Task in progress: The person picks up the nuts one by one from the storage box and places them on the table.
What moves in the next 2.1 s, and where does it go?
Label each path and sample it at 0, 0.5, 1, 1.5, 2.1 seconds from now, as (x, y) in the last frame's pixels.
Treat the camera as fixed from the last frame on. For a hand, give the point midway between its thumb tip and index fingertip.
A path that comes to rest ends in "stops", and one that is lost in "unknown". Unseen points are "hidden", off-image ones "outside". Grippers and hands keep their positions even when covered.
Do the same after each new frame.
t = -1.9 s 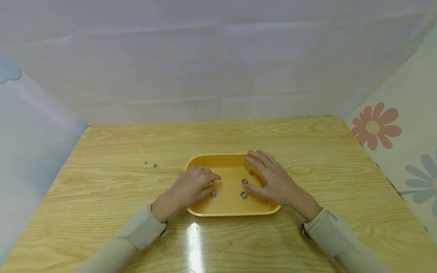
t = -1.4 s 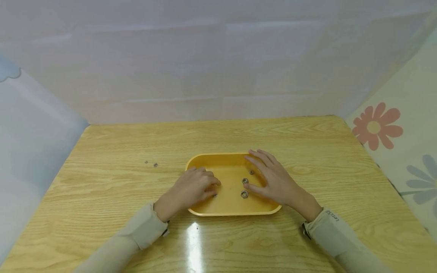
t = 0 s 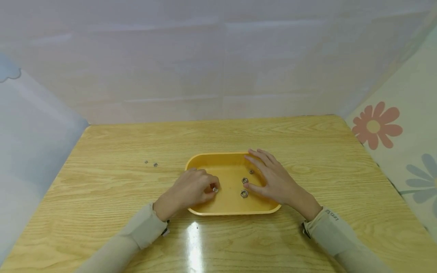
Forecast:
medium silver hex nut: (215, 190) (217, 188) (217, 185) (212, 178) hidden
left hand: (220, 193) (222, 192) (223, 188) (220, 181) unknown

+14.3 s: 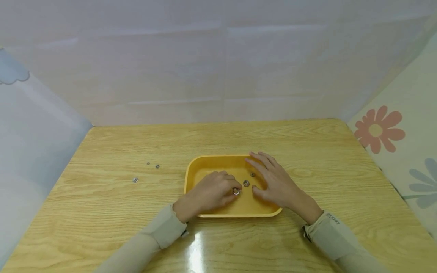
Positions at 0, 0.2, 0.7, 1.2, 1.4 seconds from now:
large silver hex nut: (236, 191) (233, 189) (226, 183) (219, 178) hidden
left hand: (243, 195) (240, 192) (233, 186) (227, 180) unknown

